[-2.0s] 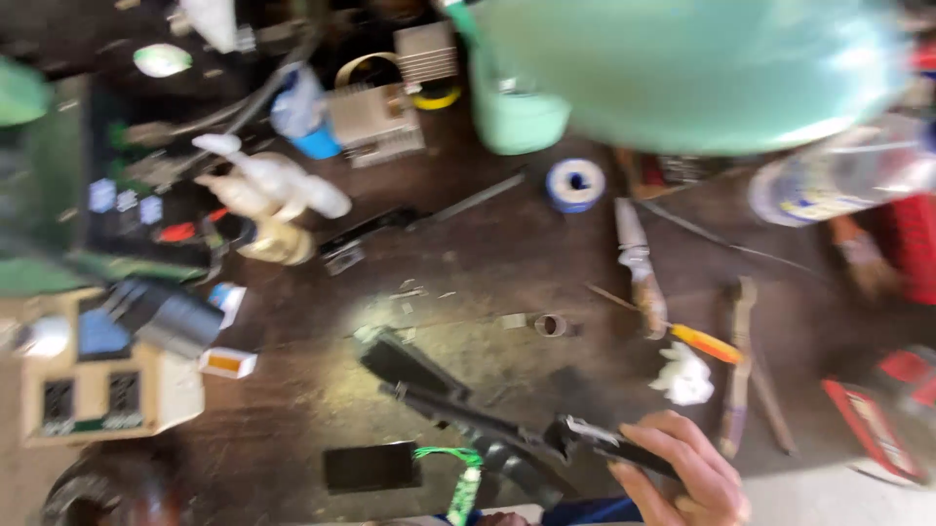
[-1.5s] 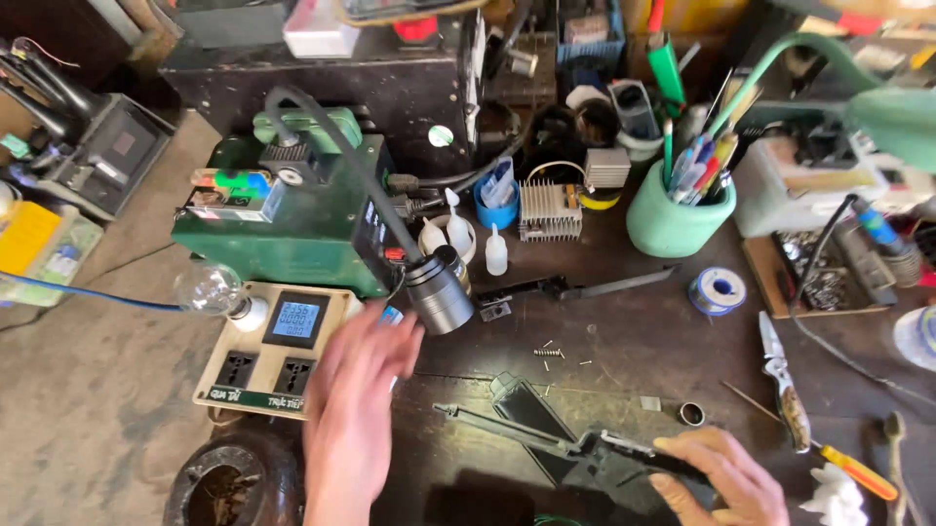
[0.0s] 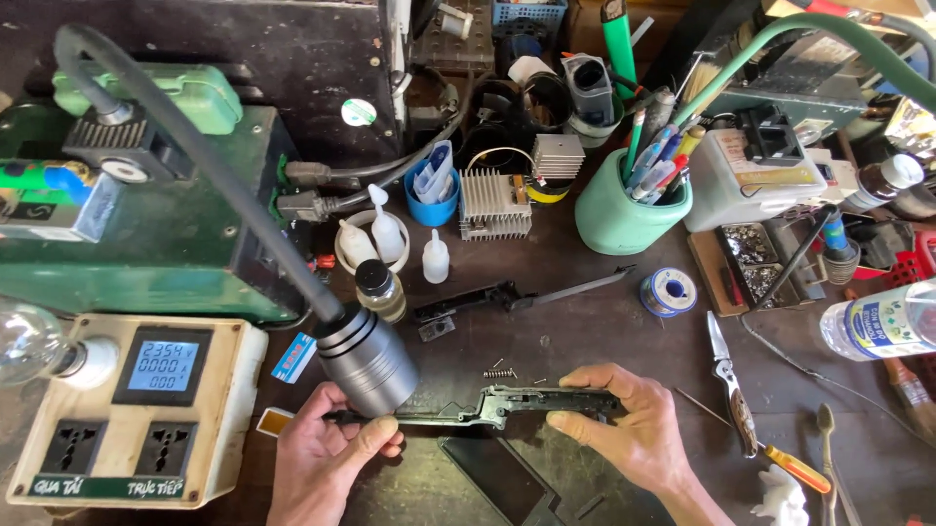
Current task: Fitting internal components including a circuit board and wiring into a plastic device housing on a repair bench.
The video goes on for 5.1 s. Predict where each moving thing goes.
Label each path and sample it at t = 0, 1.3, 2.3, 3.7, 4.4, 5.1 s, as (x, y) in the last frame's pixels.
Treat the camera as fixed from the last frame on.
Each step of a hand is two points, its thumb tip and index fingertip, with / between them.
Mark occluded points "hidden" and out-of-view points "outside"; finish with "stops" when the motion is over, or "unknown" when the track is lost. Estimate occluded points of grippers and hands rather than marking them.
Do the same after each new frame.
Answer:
long black plastic housing shell: (483, 409) (463, 401) (455, 405) (506, 381) (510, 382) (518, 392)
left hand: (392, 422)/(375, 407) (365, 411)/(313, 358) (358, 408)/(328, 387) (409, 437)/(394, 403) (409, 432)/(398, 375) (410, 427)/(401, 406)
right hand: (555, 417)/(566, 392) (544, 411)/(558, 390) (534, 422)/(547, 387) (594, 375)/(599, 351) (598, 383)/(614, 343) (601, 403)/(619, 370)

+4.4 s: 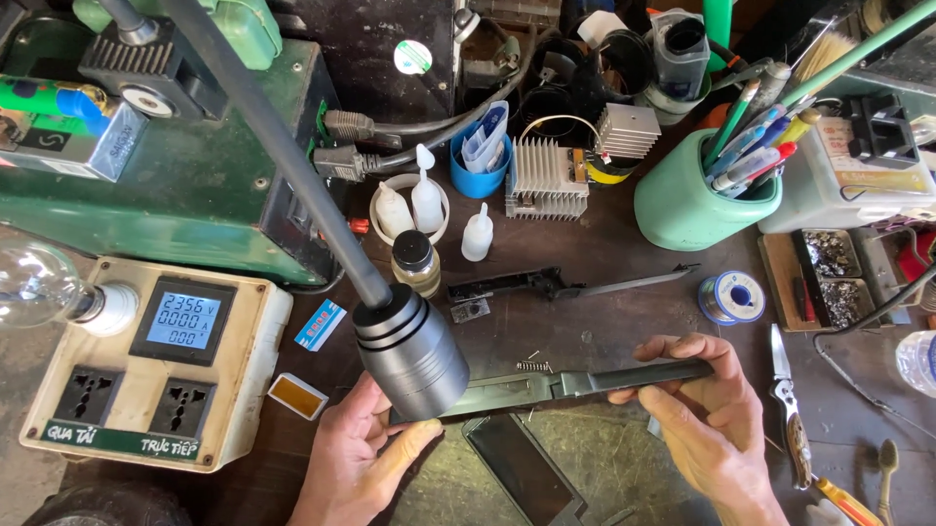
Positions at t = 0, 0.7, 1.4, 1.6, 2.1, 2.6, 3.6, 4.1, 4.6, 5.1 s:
long black plastic housing shell: (553, 387) (562, 400) (558, 524) outside outside outside outside outside outside outside
black panel wired to green circuit board: hidden outside outside outside outside outside outside outside outside (491, 510)
left hand: (437, 429)/(430, 365) (439, 424)/(430, 400) (399, 521)/(411, 462) outside outside outside outside outside outside (452, 521)/(448, 491)
right hand: (651, 399)/(675, 357) (655, 425)/(682, 391) outside outside outside outside outside outside outside outside

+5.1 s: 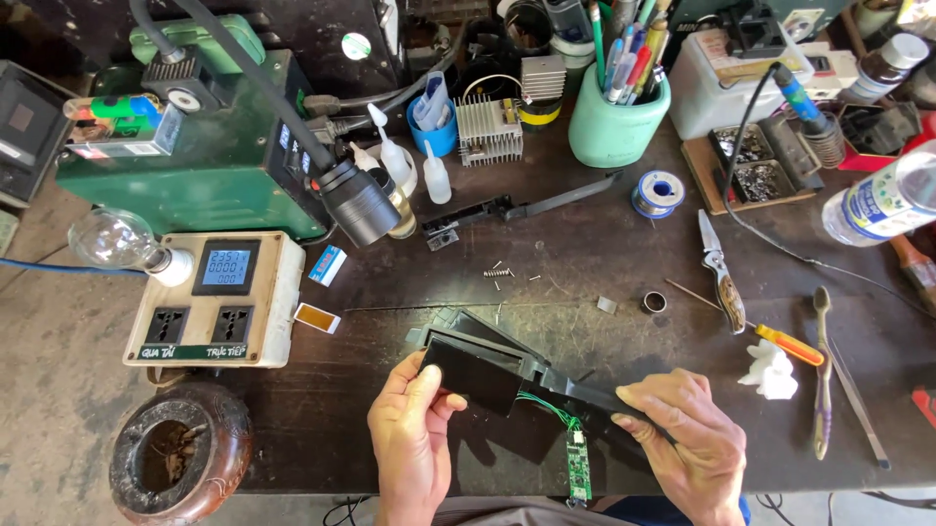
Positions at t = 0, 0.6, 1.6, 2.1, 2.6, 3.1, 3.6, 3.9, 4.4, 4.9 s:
long black plastic housing shell: (541, 376) (547, 373) (576, 377) (583, 380) (613, 387) (612, 384) (625, 386) (633, 388) (613, 378) (634, 312)
black panel wired to green circuit board: (471, 374) (470, 377) (468, 380) (473, 388) (482, 386) (476, 387) (480, 389) (497, 394) (514, 405) (476, 418)
left hand: (434, 371)/(431, 356) (438, 364)/(449, 342) (446, 400)/(440, 348) (443, 413)/(446, 366) (459, 396)/(466, 367) (444, 390)/(455, 364) (447, 389)/(465, 367) (477, 408)/(487, 371) (500, 419)/(505, 389) (468, 430)/(472, 406)
right hand: (615, 419)/(625, 394) (617, 409)/(622, 392) (635, 404)/(635, 386) (646, 406)/(640, 389) (668, 391)/(654, 392) (672, 389)/(657, 388) (681, 392)/(669, 387) (691, 391)/(677, 391) (677, 417)/(670, 406) (686, 358)/(694, 357)

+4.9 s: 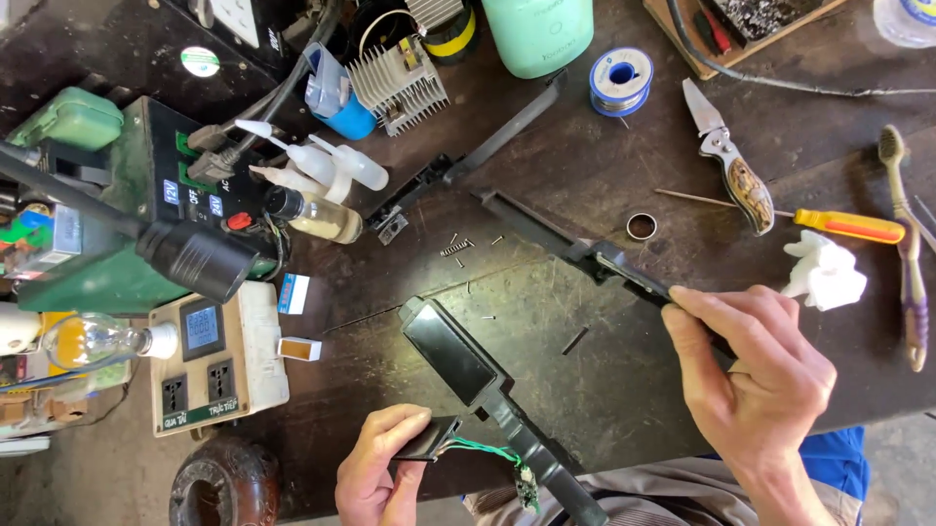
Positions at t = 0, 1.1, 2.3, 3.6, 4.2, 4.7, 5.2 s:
black panel wired to green circuit board: (424, 438) (421, 439) (419, 438) (427, 428) (425, 431) (437, 430) (454, 429)
left hand: (418, 454)/(431, 418) (415, 450)/(424, 410) (427, 446)/(442, 428) (436, 438)/(437, 410) (437, 440)/(439, 417) (444, 435)/(435, 425) (436, 442)/(431, 442)
right hand: (670, 300)/(678, 298) (579, 338)/(576, 334) (467, 420)/(467, 426) (480, 387)/(478, 399) (480, 417)/(462, 422) (490, 415)/(472, 421) (501, 443)/(479, 431)

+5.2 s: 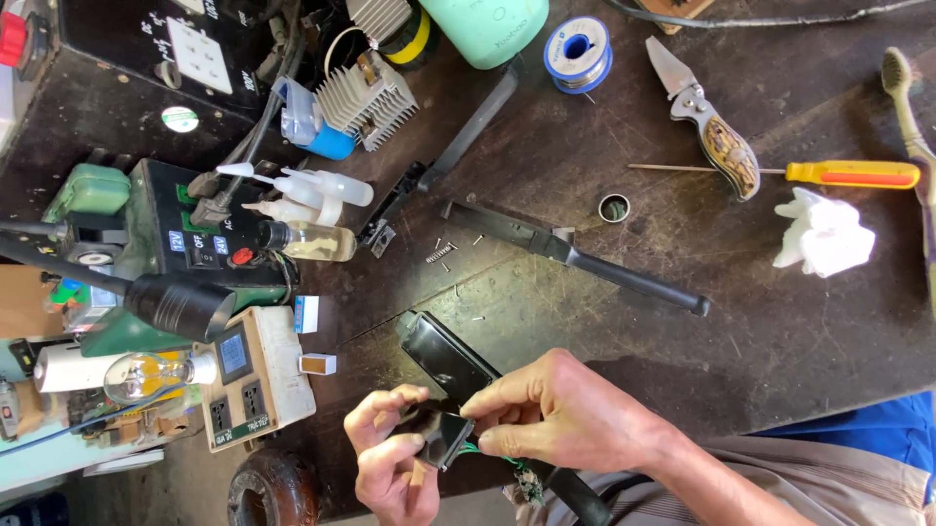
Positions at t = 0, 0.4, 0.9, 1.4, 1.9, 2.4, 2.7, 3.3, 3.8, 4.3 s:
black panel wired to green circuit board: (436, 434) (449, 430) (456, 434) (450, 441) (451, 438) (453, 442) (452, 441) (427, 443) (427, 453) (424, 455)
left hand: (422, 447)/(417, 447) (428, 428)/(425, 433) (443, 441)/(436, 430) (439, 440)/(433, 428) (440, 436)/(434, 423) (450, 435)/(440, 419) (452, 437)/(442, 419) (435, 444)/(429, 446) (437, 452)/(432, 454) (435, 458)/(435, 453)
right hand: (479, 444)/(459, 434) (476, 447)/(461, 426) (490, 443)/(464, 422) (497, 457)/(454, 419) (490, 450)/(455, 435) (486, 451)/(460, 430) (482, 449)/(463, 433) (481, 409)/(459, 416) (482, 419)/(468, 416) (476, 422)/(460, 423)

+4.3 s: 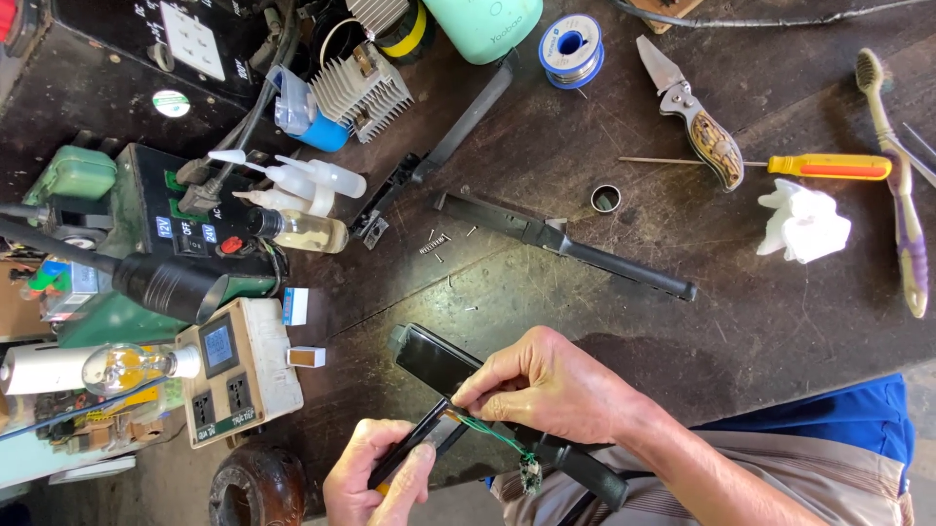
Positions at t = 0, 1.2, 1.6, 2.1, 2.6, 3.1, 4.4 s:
black paddle-shaped housing with glossy plate: (450, 371) (450, 371) (450, 371) (450, 371) (450, 371) (450, 371) (506, 396)
left hand: (427, 447)/(428, 443) (421, 443)/(425, 441) (426, 440)/(419, 443) (426, 444)/(422, 446) (426, 451)/(418, 453) (422, 462)/(421, 451) (437, 455)/(418, 406)
right hand: (470, 410)/(454, 411) (469, 408)/(452, 402) (467, 406)/(456, 403) (463, 414)/(462, 418) (465, 414)/(464, 415) (454, 422)/(454, 413) (514, 447)/(527, 413)

